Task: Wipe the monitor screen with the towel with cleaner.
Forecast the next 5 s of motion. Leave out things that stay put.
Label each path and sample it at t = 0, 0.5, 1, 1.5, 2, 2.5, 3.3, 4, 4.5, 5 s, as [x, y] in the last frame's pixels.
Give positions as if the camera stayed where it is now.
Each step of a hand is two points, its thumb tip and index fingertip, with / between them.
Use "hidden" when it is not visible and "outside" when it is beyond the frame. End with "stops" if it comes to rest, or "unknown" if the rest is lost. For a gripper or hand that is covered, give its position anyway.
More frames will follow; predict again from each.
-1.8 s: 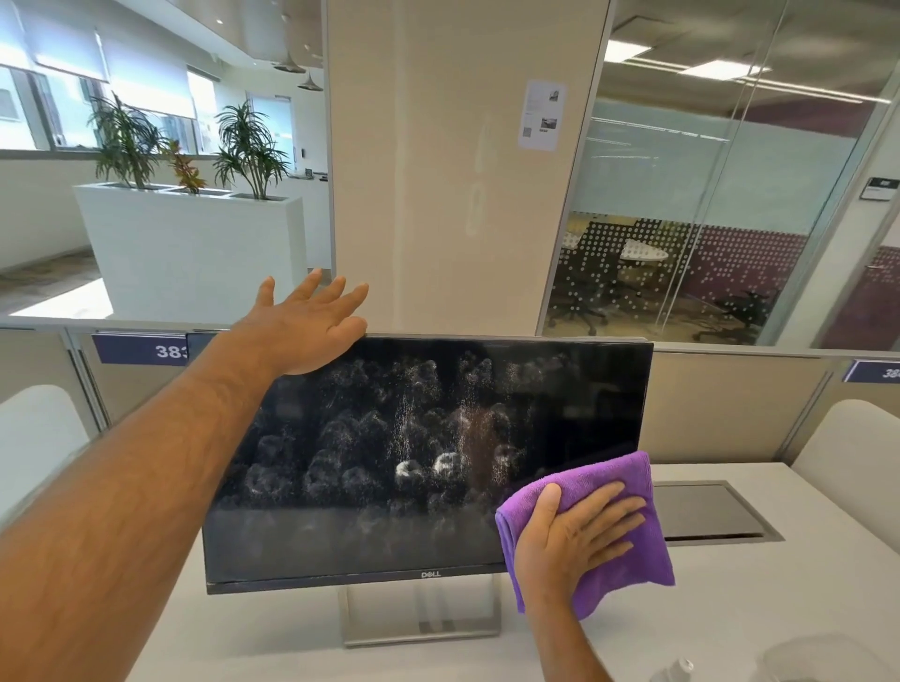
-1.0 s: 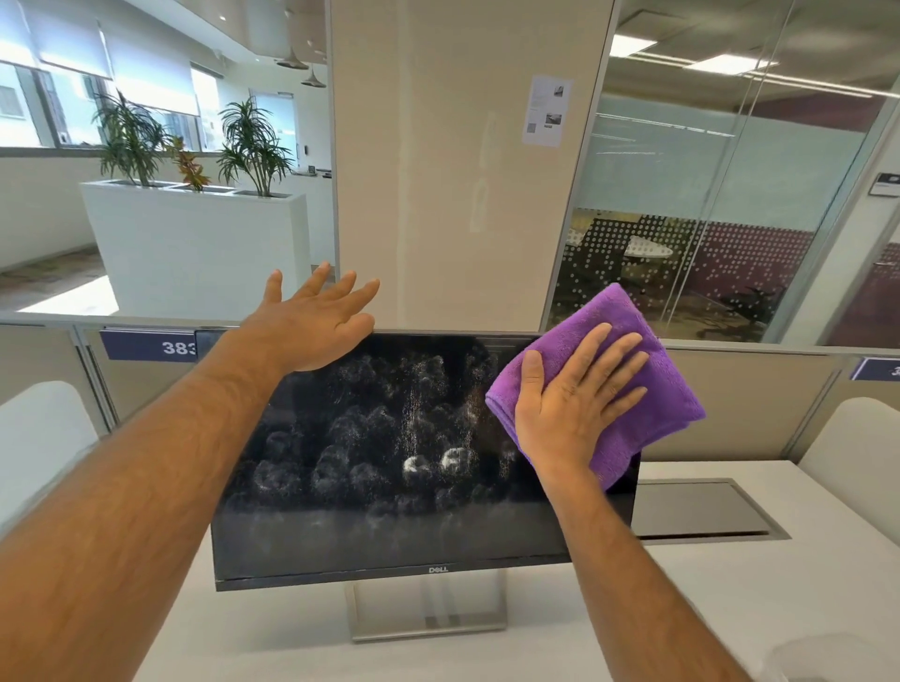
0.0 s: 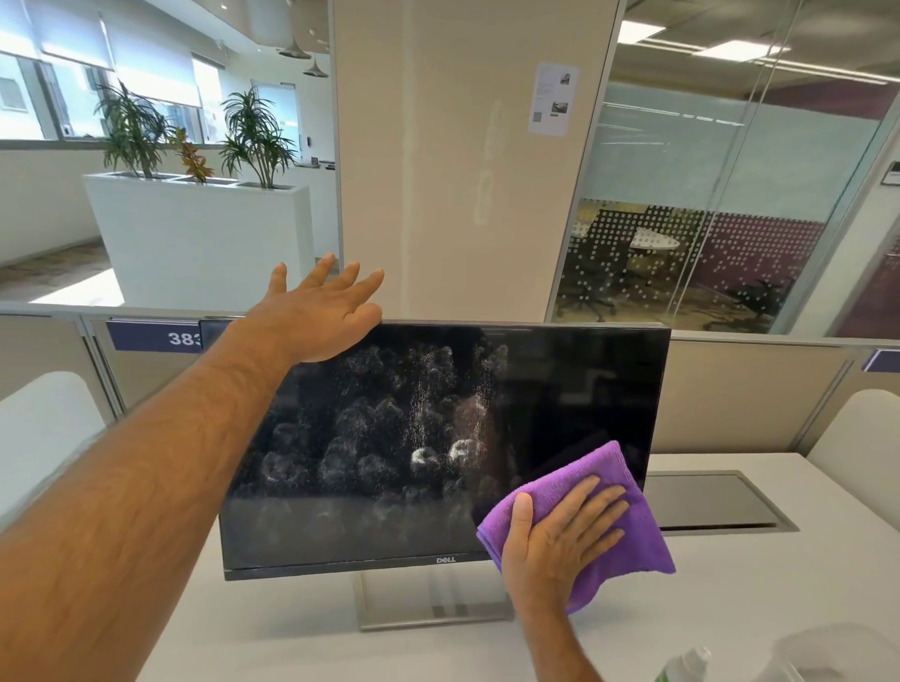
purple microfiber towel: [579, 525] [565, 472] [563, 372] [555, 477] [517, 528] [543, 400] [522, 483] [489, 533] [496, 427] [480, 383]
right hand: [530, 490]/[593, 480] [517, 433]/[585, 426] [492, 343]/[569, 318] [497, 452]/[563, 425] [458, 495]/[527, 472] [477, 371]/[551, 346] [458, 465]/[516, 425] [424, 503]/[492, 476] [420, 405]/[496, 368] [393, 378]/[467, 325]

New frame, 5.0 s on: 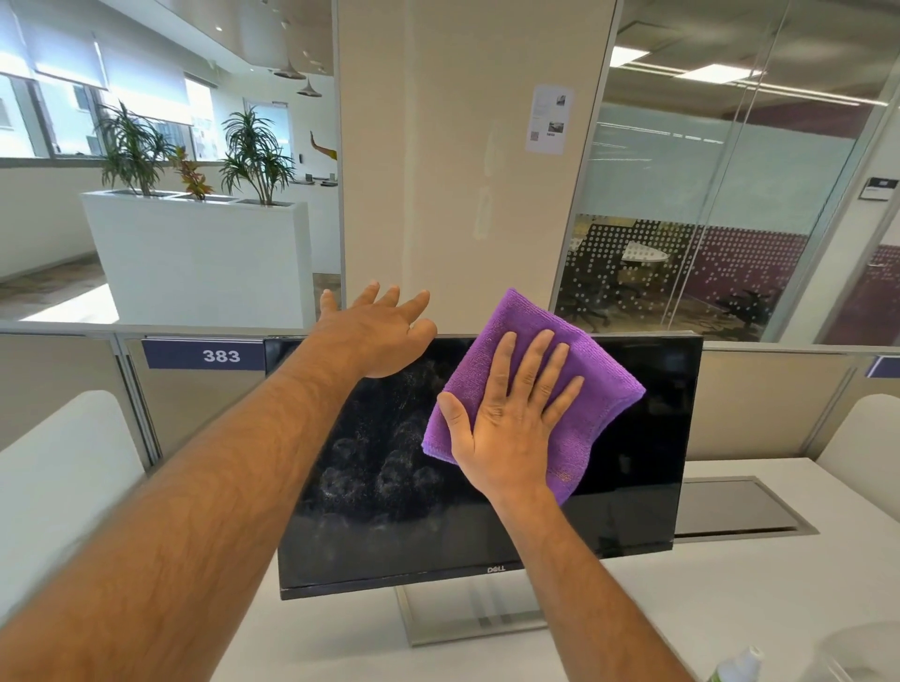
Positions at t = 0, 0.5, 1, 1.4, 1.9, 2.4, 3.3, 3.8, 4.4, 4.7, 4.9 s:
purple microfiber towel: [532, 394] [526, 483] [512, 544] [508, 488] [505, 384] [496, 475] [474, 526] [467, 392] [446, 453] [446, 538] [439, 544]
left hand: [426, 318]/[424, 288] [388, 319]/[383, 292] [373, 320]/[365, 294] [372, 321]/[367, 291] [372, 321]/[366, 292] [372, 320]/[367, 290] [371, 323]/[364, 290] [368, 320]/[362, 288] [298, 260]/[296, 256] [260, 259]/[275, 269] [250, 258]/[272, 270]
right hand: [446, 390]/[515, 338] [450, 479]/[506, 426] [435, 531]/[501, 484] [436, 464]/[505, 425] [415, 374]/[494, 325] [411, 492]/[467, 428] [388, 523]/[458, 465] [368, 390]/[448, 331] [355, 469]/[419, 401] [361, 539]/[425, 477] [353, 542]/[422, 483]

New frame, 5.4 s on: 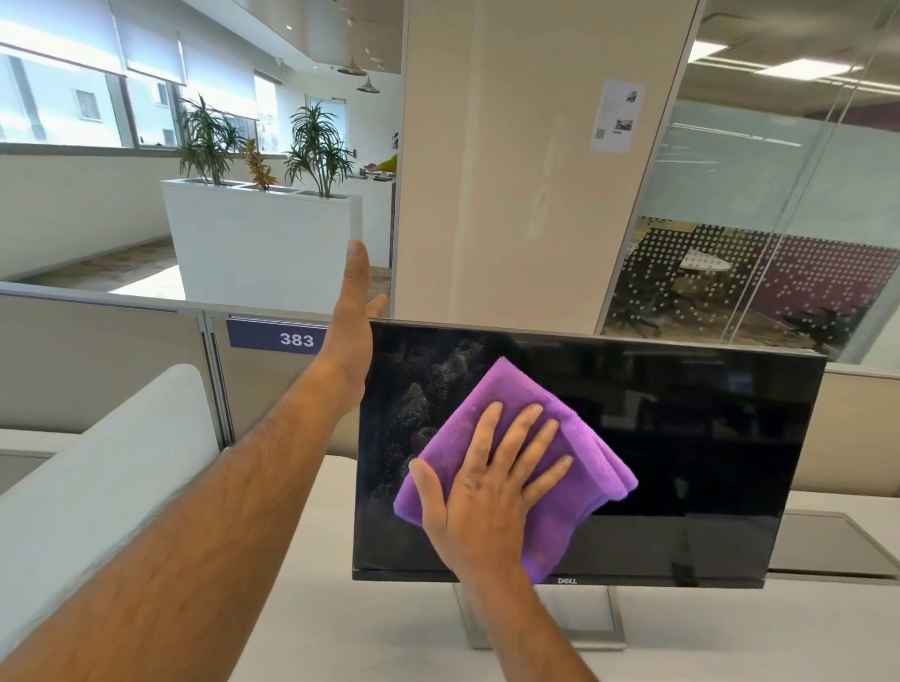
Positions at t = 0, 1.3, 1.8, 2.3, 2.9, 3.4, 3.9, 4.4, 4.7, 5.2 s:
purple microfiber towel: [515, 468] [477, 546] [470, 506] [476, 381] [467, 481] [444, 544] [435, 498] [444, 434] [455, 419] [459, 377]
left hand: [353, 247]/[368, 258] [348, 251]/[371, 264] [345, 250]/[378, 265] [332, 260]/[380, 277] [316, 268]/[375, 282] [318, 267]/[380, 285] [314, 264]/[390, 288] [313, 263]/[401, 290] [314, 262]/[405, 291] [314, 262]/[409, 297]
right hand: [423, 450]/[501, 400] [385, 565]/[436, 493] [378, 513]/[436, 442] [371, 400]/[437, 321] [365, 519]/[409, 432] [363, 626]/[375, 527] [381, 593]/[360, 501] [384, 521]/[362, 425] [388, 496]/[368, 402] [381, 451]/[370, 355]

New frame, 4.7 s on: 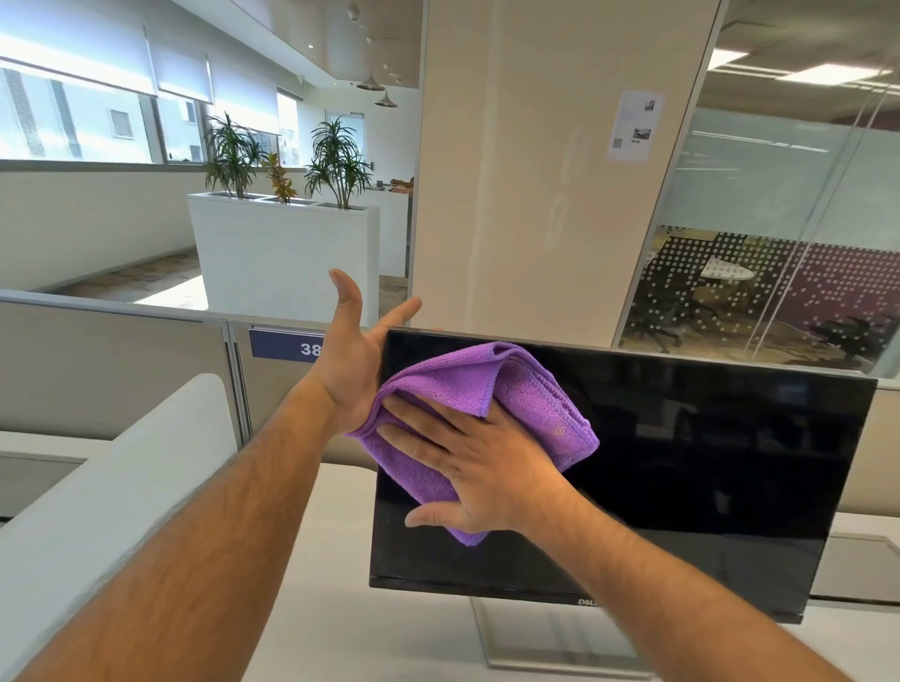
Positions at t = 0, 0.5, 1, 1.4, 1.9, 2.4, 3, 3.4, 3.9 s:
purple microfiber towel: [475, 432] [480, 390] [504, 419] [474, 497] [451, 566] [476, 580] [587, 602] [684, 603] [762, 599]
left hand: [337, 275]/[425, 303] [337, 275]/[430, 309] [337, 280]/[426, 308] [334, 282]/[424, 306] [338, 282]/[422, 305] [346, 282]/[421, 305] [347, 282]/[422, 304] [351, 285]/[418, 305] [355, 285]/[418, 305]
right hand: [407, 509]/[388, 413] [401, 463]/[391, 366] [413, 440]/[447, 355] [385, 544]/[401, 452] [387, 648]/[384, 549] [410, 660]/[417, 557] [507, 614]/[549, 538] [616, 563]/[681, 549] [761, 522]/[820, 546]

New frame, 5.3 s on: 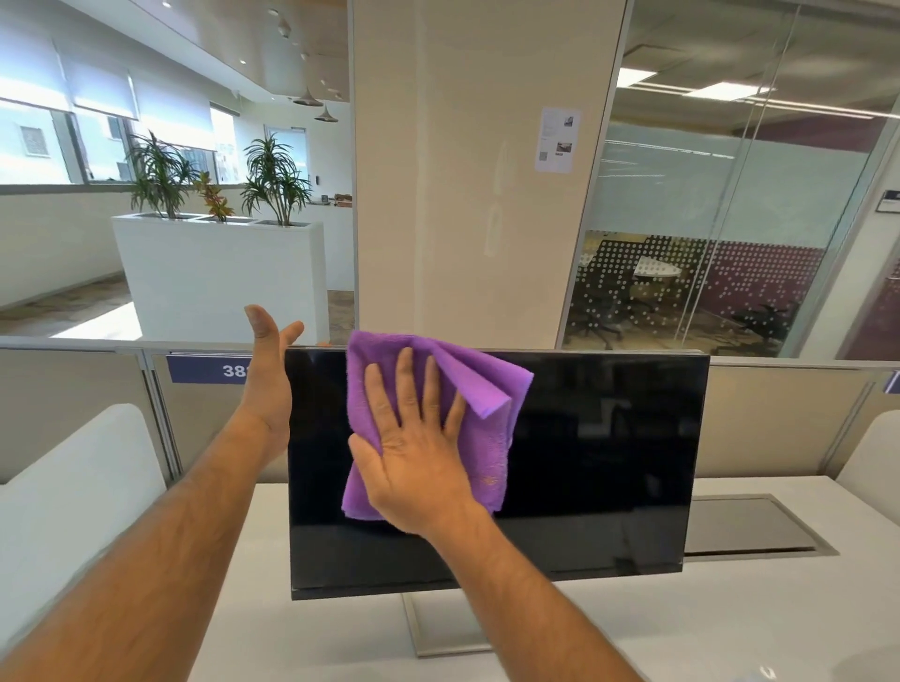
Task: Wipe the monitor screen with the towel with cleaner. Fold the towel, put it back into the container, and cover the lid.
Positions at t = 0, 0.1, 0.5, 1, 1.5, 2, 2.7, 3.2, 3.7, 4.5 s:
purple microfiber towel: [433, 426] [400, 448] [373, 565] outside outside outside outside outside outside outside
left hand: [252, 310]/[306, 320] [252, 312]/[304, 322] [261, 338]/[291, 333] [425, 576]/[417, 514] [436, 669]/[444, 669] outside outside outside outside outside
right hand: [356, 433]/[375, 367] [334, 453]/[342, 383] [377, 484]/[347, 520] [465, 614]/[446, 644] [613, 660]/outside outside outside outside outside outside

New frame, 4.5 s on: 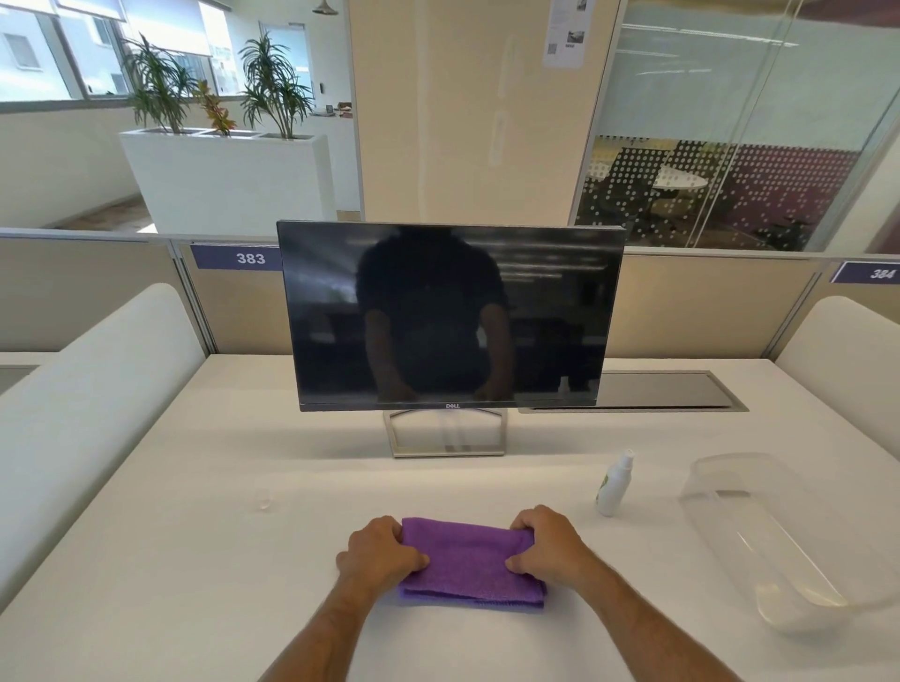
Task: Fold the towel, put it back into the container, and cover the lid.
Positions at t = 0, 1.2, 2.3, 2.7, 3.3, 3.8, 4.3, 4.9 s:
purple microfiber towel: [470, 562] [718, 475] [760, 557] [766, 544] [784, 543] stops
small white spray bottle: [615, 487] [615, 487] [615, 487] [615, 487] [615, 487] [618, 476] [592, 481] [553, 486]
small clear bottle cap: [263, 502] [263, 502] [263, 502] [263, 502] [263, 502] [263, 502] [302, 492] [350, 480]
left hand: [427, 556]/[405, 540] [672, 405]/[689, 404] [729, 493]/[731, 482] [755, 473]/[753, 456] [648, 420]/[614, 361] [447, 458]/[415, 413] [285, 496]/[281, 474] [354, 491]/[360, 477]
right hand: [505, 565]/[509, 539] [780, 523]/[792, 505] [808, 562]/[807, 555] [786, 507]/[789, 496] [651, 456]/[688, 410] [590, 482]/[615, 456] [574, 478]/[584, 469] [535, 480]/[544, 470]

